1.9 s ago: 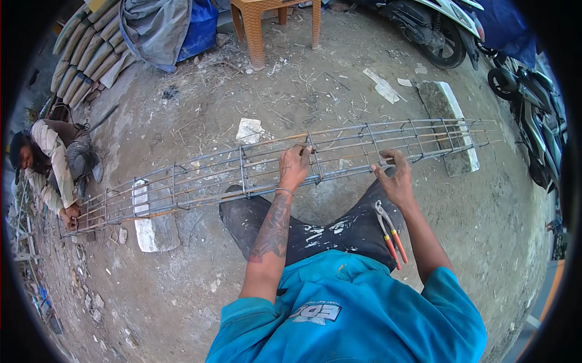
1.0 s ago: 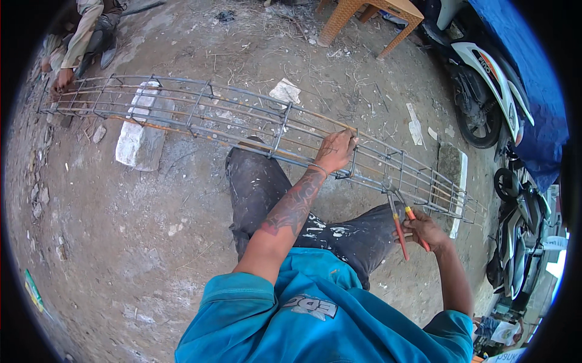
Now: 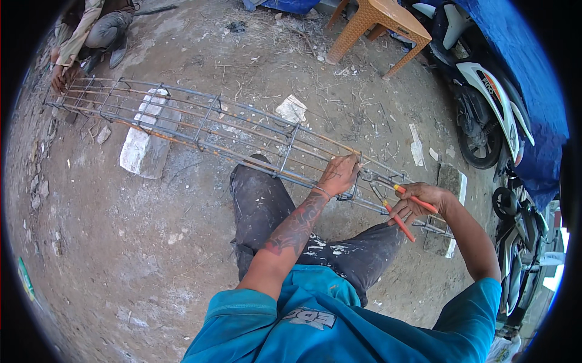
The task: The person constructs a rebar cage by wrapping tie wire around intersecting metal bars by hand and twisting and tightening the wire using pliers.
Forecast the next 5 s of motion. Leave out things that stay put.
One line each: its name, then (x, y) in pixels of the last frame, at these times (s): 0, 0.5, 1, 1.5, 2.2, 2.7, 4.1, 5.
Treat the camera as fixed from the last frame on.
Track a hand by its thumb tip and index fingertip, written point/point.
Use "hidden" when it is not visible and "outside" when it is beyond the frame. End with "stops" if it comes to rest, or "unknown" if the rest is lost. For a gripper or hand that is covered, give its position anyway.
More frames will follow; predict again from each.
pliers with red and yellow handles: (393, 195) (389, 193) (390, 183) (393, 173) (392, 178) (396, 189) (393, 189) (397, 193)
left hand: (358, 165)/(354, 163) (358, 165)/(354, 164) (358, 164)/(352, 163) (387, 256)/(383, 232) (395, 189)/(391, 179) (392, 197)/(386, 187) (398, 191)/(393, 184) (407, 203)/(402, 186)
right hand: (401, 193)/(393, 201) (400, 191)/(392, 198) (396, 183)/(393, 187) (402, 184)/(405, 176) (413, 193)/(403, 180) (404, 200)/(403, 188) (404, 210)/(410, 204) (400, 217)/(402, 216)

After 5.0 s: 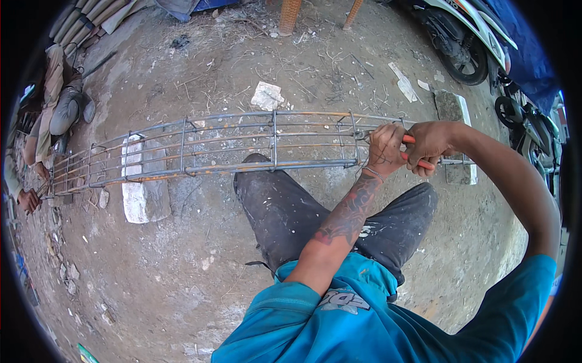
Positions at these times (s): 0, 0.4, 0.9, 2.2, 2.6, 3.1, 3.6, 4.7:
pliers with red and yellow handles: (399, 145) (397, 133) (396, 131) (396, 143) (390, 131) (401, 142) (401, 158) (401, 147)
left hand: (413, 149)/(403, 134) (402, 137)/(399, 128) (403, 138)/(395, 128) (369, 150)/(360, 128) (362, 112)/(372, 124) (367, 116)/(379, 125) (379, 128)/(383, 135) (308, 162)/(313, 159)
right hand: (411, 168)/(413, 165) (421, 142)/(422, 131) (415, 155)/(419, 147) (412, 145)/(410, 133) (405, 133)/(405, 121) (413, 145)/(412, 140) (404, 171)/(394, 163) (389, 168)/(394, 159)

